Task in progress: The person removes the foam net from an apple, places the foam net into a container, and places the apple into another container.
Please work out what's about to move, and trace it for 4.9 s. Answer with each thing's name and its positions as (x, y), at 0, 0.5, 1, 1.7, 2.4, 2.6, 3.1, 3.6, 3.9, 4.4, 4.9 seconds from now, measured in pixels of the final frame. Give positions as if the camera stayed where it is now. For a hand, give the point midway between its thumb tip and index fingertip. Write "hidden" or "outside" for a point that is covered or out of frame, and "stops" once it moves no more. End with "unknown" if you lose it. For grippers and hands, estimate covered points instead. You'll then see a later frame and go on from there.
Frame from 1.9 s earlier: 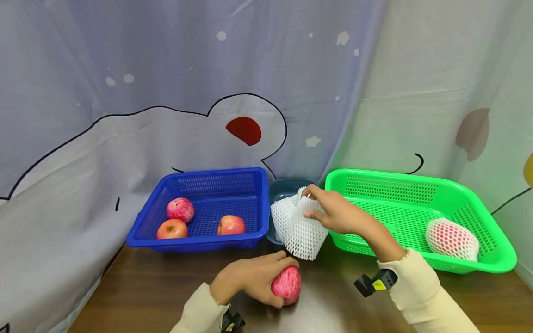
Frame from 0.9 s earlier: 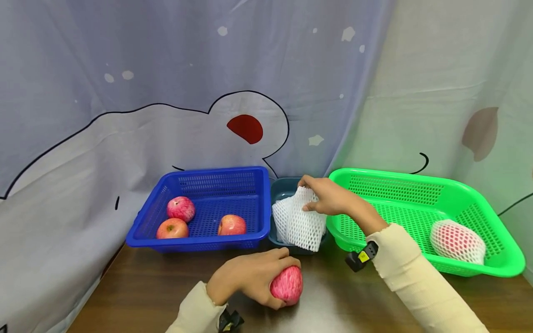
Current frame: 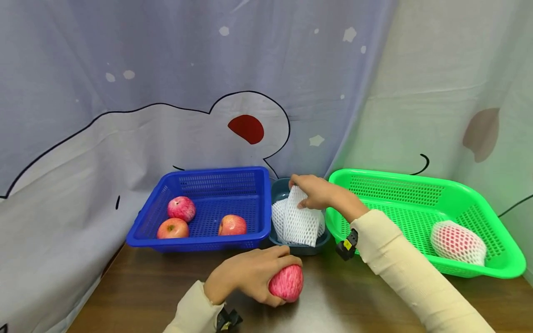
white foam net sleeve: (301, 216) (299, 218) (300, 218) (296, 222) (297, 225) (298, 225) (299, 224) (300, 226) (313, 228) stops
red streaked apple: (286, 282) (289, 281) (290, 282) (286, 277) (279, 272) (277, 270) (276, 268) (275, 261) (273, 258) (270, 254) (265, 240)
left hand: (292, 283) (295, 281) (296, 283) (292, 278) (285, 273) (283, 271) (282, 269) (280, 261) (278, 257) (276, 252) (272, 240)
right hand: (292, 197) (290, 198) (290, 199) (291, 201) (289, 207) (289, 207) (288, 204) (289, 202) (290, 208) (287, 207) (286, 209)

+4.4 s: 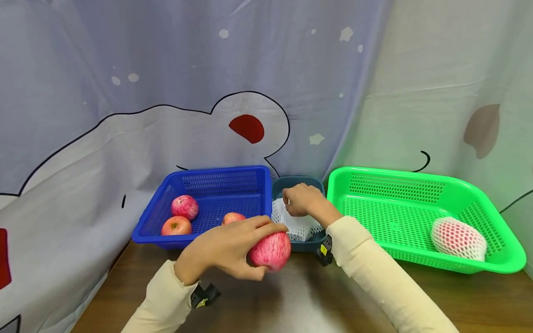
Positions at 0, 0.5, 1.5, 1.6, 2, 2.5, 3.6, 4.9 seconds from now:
red streaked apple: (270, 250) (265, 236) (258, 214) (257, 214) (258, 209) (254, 200) (238, 194) (221, 192)
left hand: (276, 248) (272, 237) (265, 216) (264, 215) (264, 209) (260, 202) (246, 197) (230, 194)
right hand: (287, 205) (286, 207) (287, 212) (286, 212) (285, 218) (287, 222) (284, 238) (288, 248)

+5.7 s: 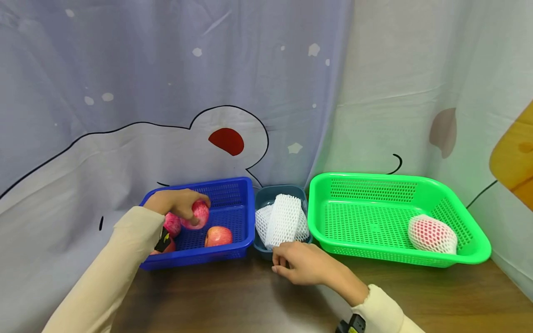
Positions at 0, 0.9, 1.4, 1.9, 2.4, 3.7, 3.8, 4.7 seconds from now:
red streaked apple: (196, 214) (191, 230) (191, 235) (191, 238) (188, 243) stops
left hand: (206, 216) (199, 232) (200, 236) (200, 238) (200, 238) (206, 223) (206, 222) (223, 213)
right hand: (275, 268) (275, 269) (277, 269) (276, 270) (275, 270) (282, 258) (283, 256) (292, 235)

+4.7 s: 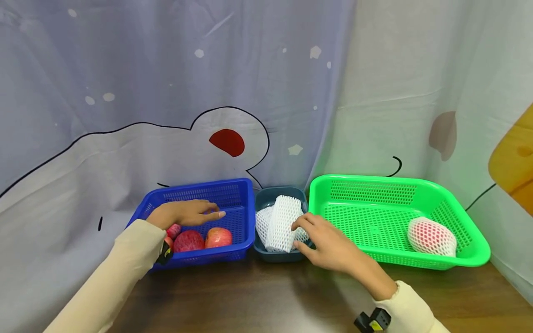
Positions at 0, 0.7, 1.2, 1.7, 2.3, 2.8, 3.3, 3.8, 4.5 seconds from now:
left hand: (223, 213) (229, 217) (239, 222) (247, 224) (257, 225) (259, 232) (266, 241) (276, 251) (282, 263)
right hand: (293, 236) (307, 227) (312, 223) (319, 222) (331, 218) (346, 218) (367, 218) (382, 216) (400, 216)

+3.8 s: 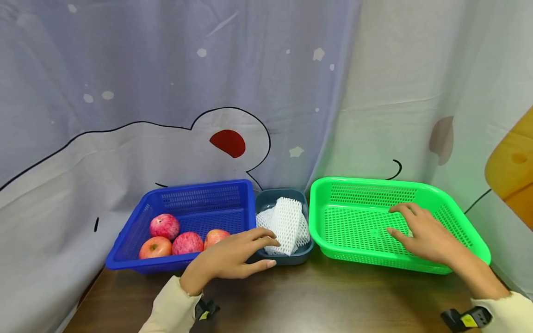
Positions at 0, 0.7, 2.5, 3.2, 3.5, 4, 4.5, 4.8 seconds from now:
apple wrapped in white foam net: (434, 241) (434, 241) hidden (427, 239) (426, 239) (425, 238) (411, 228) (399, 226)
left hand: (277, 253) (283, 266) (290, 288) (291, 293) stops
right hand: (384, 220) (401, 220) unknown

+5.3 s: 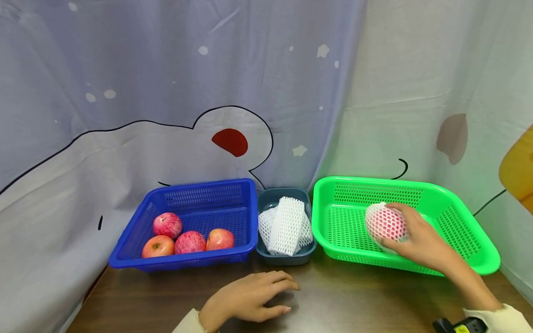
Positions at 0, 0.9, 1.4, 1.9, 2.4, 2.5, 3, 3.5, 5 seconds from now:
apple wrapped in white foam net: (386, 225) (372, 222) (361, 227) (352, 234) (347, 237) (347, 238) (343, 243) (337, 252) (325, 280)
left hand: (294, 297) (295, 296) (295, 291) (295, 289) (294, 286) (294, 286) (293, 283) (289, 281) (285, 282)
right hand: (381, 222) (365, 217) (354, 222) (345, 231) (341, 235) (341, 235) (336, 241) (332, 251) (320, 278)

